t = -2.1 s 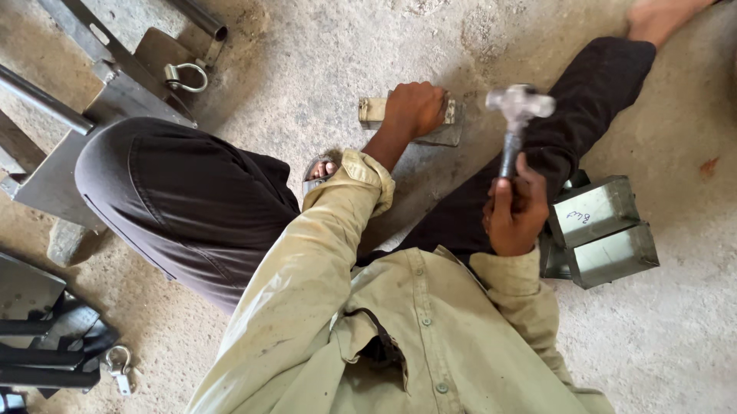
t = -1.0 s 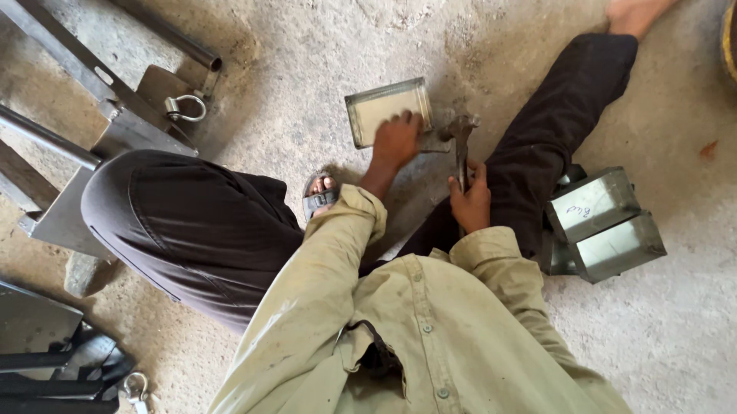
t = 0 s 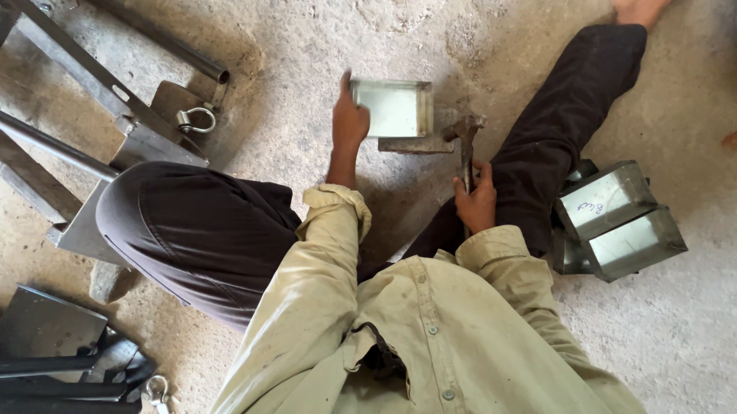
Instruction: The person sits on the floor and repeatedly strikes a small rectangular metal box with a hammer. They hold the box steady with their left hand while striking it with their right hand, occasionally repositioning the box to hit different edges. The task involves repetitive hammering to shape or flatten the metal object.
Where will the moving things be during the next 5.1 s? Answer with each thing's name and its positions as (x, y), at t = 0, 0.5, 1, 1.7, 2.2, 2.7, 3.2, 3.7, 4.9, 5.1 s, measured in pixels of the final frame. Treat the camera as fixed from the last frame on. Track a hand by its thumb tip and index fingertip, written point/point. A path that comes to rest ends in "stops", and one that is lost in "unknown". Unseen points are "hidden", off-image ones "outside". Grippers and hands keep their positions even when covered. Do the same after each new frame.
ball-peen hammer: (466, 155) (457, 151) (437, 137) (434, 130) (465, 146) (471, 137) (467, 139) (467, 141) (438, 146) (443, 163)
plain rectangular metal box: (391, 109) (427, 93) (425, 98) (421, 97) (378, 100) (385, 128) (386, 127) (378, 126) hidden hidden
left hand: (359, 103)/(348, 60) (410, 102)/(433, 72) (415, 97)/(442, 75) (416, 99)/(441, 77) (350, 90)/(348, 50) (353, 121)/(349, 100) (362, 113)/(356, 85) (375, 107)/(359, 101) outside (379, 100)/(357, 72)
right hand: (457, 178)/(471, 161) (458, 173)/(468, 157) (445, 158)/(447, 140) (444, 154)/(449, 133) (461, 167)/(466, 156) (462, 154)/(470, 141) (464, 156)/(474, 143) (464, 157)/(474, 145) (455, 174)/(471, 154) (498, 197)/(498, 186)

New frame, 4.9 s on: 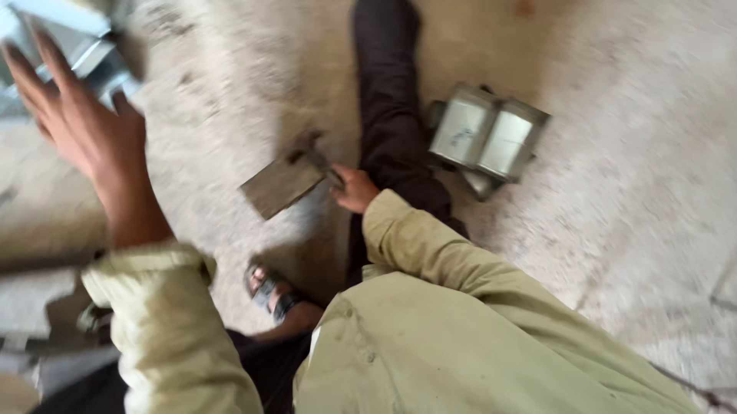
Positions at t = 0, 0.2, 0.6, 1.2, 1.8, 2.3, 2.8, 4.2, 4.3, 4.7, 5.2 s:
ball-peen hammer: (324, 166) (333, 178) (367, 165) (367, 165) (362, 145) (369, 129) (345, 162) (322, 146) (329, 140) (337, 149) (287, 175)
rectangular metal box with handwriting: (462, 125) (462, 125) (481, 126) (304, 112) (283, 189) (293, 191) (285, 193) (265, 169) (266, 167) (286, 132) (303, 133)
left hand: (112, 116)/(56, 62) (222, 176)/(185, 168) (250, 180)/(248, 174) (285, 153)/(259, 137) (268, 191)/(253, 169) (273, 184)/(273, 160) (269, 180)/(276, 155) (276, 152)/(271, 143) (277, 153)/(273, 144) (281, 158)/(264, 141) (297, 160)/(268, 144)
right hand: (330, 188)/(333, 163) (368, 186)/(363, 178) (464, 135)/(474, 136) (332, 157)/(330, 147) (343, 148)/(348, 153) (352, 132)/(355, 134) (332, 178)/(332, 171) (312, 176)/(308, 169) (320, 172)/(311, 160) (321, 189)/(311, 158) (273, 222)/(248, 189)

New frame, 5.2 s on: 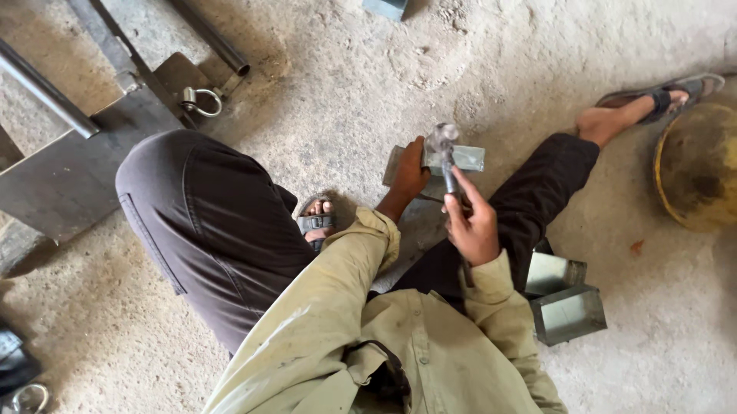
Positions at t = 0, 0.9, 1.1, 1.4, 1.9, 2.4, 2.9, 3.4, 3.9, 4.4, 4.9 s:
ball-peen hammer: (450, 178) (482, 197) (475, 208) (445, 204) (453, 174) (439, 141) (412, 152) (421, 155) (460, 187) stops
rectangular metal box with handwriting: (453, 159) (407, 163) (365, 136) (390, 160) (390, 166) (394, 163) (392, 160) (394, 158) (384, 148) (400, 141) (410, 132)
left hand: (425, 168)/(426, 141) (390, 150)/(383, 135) (348, 124)/(336, 110) (399, 170)/(382, 135) (389, 176)/(379, 148) (392, 180)/(378, 150) (395, 180)/(379, 147) (390, 179)/(378, 147) (384, 169)/(370, 146) (375, 140)/(381, 121) (411, 167)/(413, 160)
right hand: (444, 202)/(451, 167) (476, 213)/(490, 189) (466, 221)/(479, 200) (439, 218)/(447, 199) (443, 192)/(463, 170) (431, 167)/(445, 145) (413, 168)/(418, 147) (419, 170)/(426, 153) (455, 201)/(451, 197) (458, 200)/(456, 191) (460, 200)/(459, 188)

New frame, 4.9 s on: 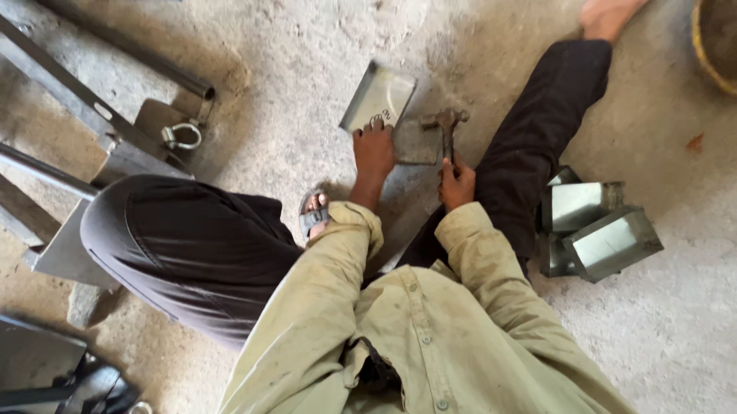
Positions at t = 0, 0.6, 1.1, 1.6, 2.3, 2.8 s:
ball-peen hammer: (447, 145) (451, 142) (444, 140) (419, 148) (454, 139) (434, 140)
rectangular metal box with handwriting: (378, 101) (362, 114) (356, 113) (359, 111) (368, 126) (364, 125)
left hand: (389, 138)/(389, 129) (374, 140)/(376, 132) (381, 137)/(381, 132) (385, 135)/(385, 129) (401, 98)/(392, 116) (399, 103)/(392, 116)
right hand: (446, 158)/(444, 145) (446, 158)/(444, 145) (437, 155)/(447, 135) (418, 170)/(428, 146) (448, 163)/(465, 134) (429, 165)/(439, 145)

